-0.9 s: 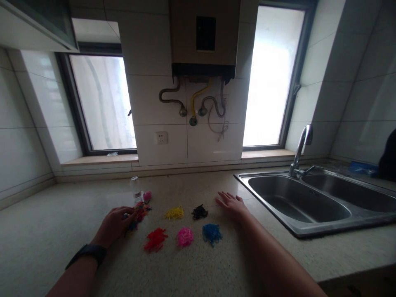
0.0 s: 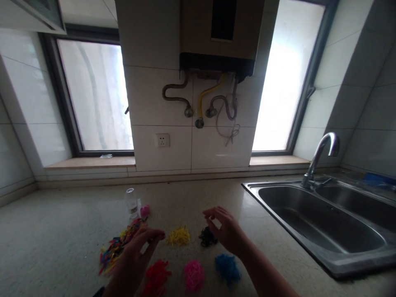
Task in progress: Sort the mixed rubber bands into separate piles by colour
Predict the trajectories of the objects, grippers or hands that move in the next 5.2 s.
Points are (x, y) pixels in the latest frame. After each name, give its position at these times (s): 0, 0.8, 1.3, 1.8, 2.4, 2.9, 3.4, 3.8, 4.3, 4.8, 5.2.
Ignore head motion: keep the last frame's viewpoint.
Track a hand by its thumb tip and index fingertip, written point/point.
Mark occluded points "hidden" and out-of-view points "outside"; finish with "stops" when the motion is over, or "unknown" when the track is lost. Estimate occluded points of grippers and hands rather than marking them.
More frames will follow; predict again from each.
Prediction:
black rubber band: (164, 237) (176, 250) (176, 249) (176, 253) (179, 248) (209, 226) hidden hidden hidden hidden hidden
left hand: (159, 238)/(162, 235) (172, 256)/(177, 252) (171, 255)/(174, 250) (170, 256)/(172, 254) (168, 258)/(171, 255) (166, 259)/(169, 259) (167, 260)/(169, 263) (158, 246)/(160, 246) (123, 227)/(128, 222) (126, 231)/(127, 230) (124, 231)/(127, 227)
right hand: (211, 221)/(205, 215) (179, 256)/(178, 254) (180, 252)/(180, 251) (181, 254)/(179, 255) (185, 246)/(185, 249) (212, 226)/(212, 229) (213, 221)/(212, 226) (215, 213)/(214, 219) stops

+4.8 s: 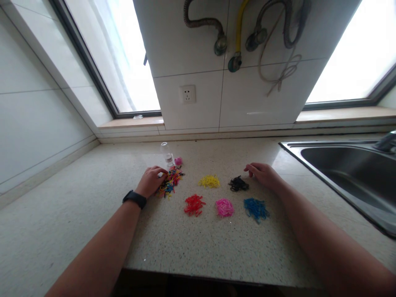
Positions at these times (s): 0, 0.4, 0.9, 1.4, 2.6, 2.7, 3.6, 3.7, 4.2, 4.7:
yellow rubber band: hidden hidden hidden (184, 173) (209, 195) (209, 194) (211, 190) (210, 192) (213, 186) hidden
left hand: (167, 175)/(168, 174) (166, 174)/(168, 172) (167, 173)/(168, 172) (184, 174)/(185, 174) (207, 196)/(207, 195) (207, 196)/(207, 195) (201, 193)/(201, 194) (202, 194)/(202, 195) (202, 192)/(205, 190) (199, 191)/(204, 190)
right hand: (247, 166)/(245, 172) (247, 165)/(245, 172) (247, 166)/(245, 172) (246, 166)/(244, 172) (212, 197)/(210, 196) (213, 196)/(211, 196) (222, 192)/(222, 192) (219, 194)/(219, 195) (217, 186)/(216, 187) (226, 175)/(223, 175)

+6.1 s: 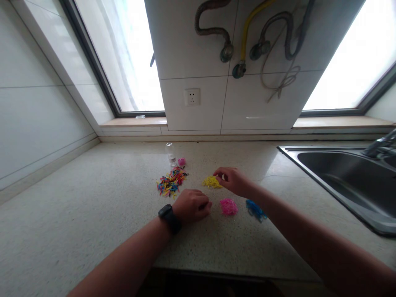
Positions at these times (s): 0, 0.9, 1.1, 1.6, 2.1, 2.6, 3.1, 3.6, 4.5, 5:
black rubber band: (185, 174) (187, 175) (194, 176) (249, 165) (247, 176) (250, 177) (246, 180) hidden hidden hidden
left hand: (209, 204)/(203, 212) (208, 202)/(201, 209) (208, 201)/(202, 209) (207, 201)/(199, 210) (205, 202)/(198, 210) (205, 201)/(198, 210) (205, 201)/(198, 210) (205, 201)/(198, 210) (165, 165)/(165, 173) (168, 177)/(168, 177)
right hand: (217, 178)/(213, 177) (192, 175)/(190, 176) (199, 177)/(197, 177) (252, 169)/(250, 172) (248, 172)/(245, 178) (252, 174)/(250, 176) (249, 179)/(247, 180) (249, 181)/(247, 180) (256, 163)/(253, 171) (256, 163)/(254, 170)

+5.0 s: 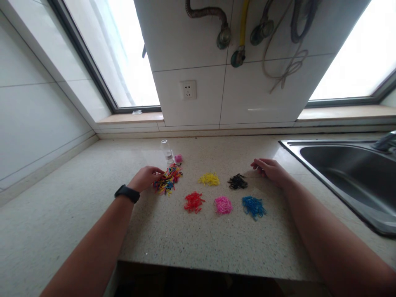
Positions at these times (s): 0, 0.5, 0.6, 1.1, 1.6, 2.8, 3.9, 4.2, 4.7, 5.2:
yellow rubber band: hidden hidden hidden (182, 173) (199, 184) (205, 180) (208, 177) (214, 177) (213, 181) hidden
left hand: (164, 175)/(164, 174) (165, 174)/(164, 175) (166, 173)/(164, 175) (182, 172)/(182, 174) (198, 186)/(198, 187) (197, 183)/(197, 184) stops
right hand: (254, 159)/(252, 167) (254, 159)/(252, 166) (254, 159)/(252, 166) (253, 160)/(250, 167) (234, 170)/(231, 169) (215, 179)/(212, 180) (217, 176)/(216, 178) (217, 179)/(217, 178) (214, 181)/(216, 181) (218, 177)/(220, 179)

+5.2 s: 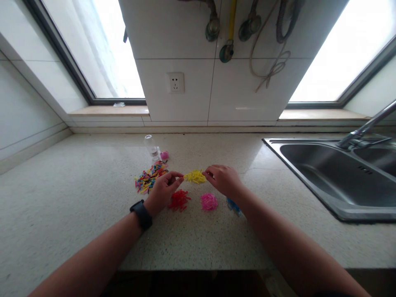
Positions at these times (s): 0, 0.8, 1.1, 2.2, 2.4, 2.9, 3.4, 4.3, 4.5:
left hand: (183, 179)/(183, 179) (179, 176)/(178, 177) (182, 179)/(181, 179) (184, 185)/(187, 183) (184, 183)/(187, 184) (186, 194)/(179, 202) (177, 181)/(172, 190) (137, 156)/(145, 164) (134, 155)/(144, 164)

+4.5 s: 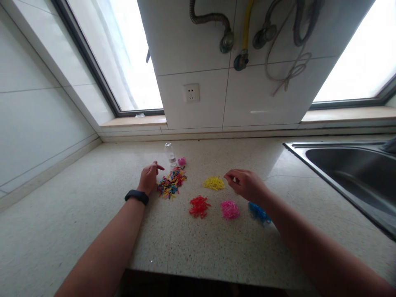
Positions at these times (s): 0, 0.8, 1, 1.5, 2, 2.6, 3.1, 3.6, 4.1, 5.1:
black rubber band: hidden hidden hidden (177, 180) (194, 180) (247, 174) (251, 177) (250, 183) hidden hidden
right hand: (228, 179)/(226, 181) (182, 182)/(182, 178) (181, 181)/(182, 178) (178, 181)/(179, 181) (196, 178)/(197, 178) (250, 173)/(250, 174) (255, 176)/(253, 176) (253, 183)/(253, 184) (255, 176)/(255, 183) (254, 174)/(255, 181)

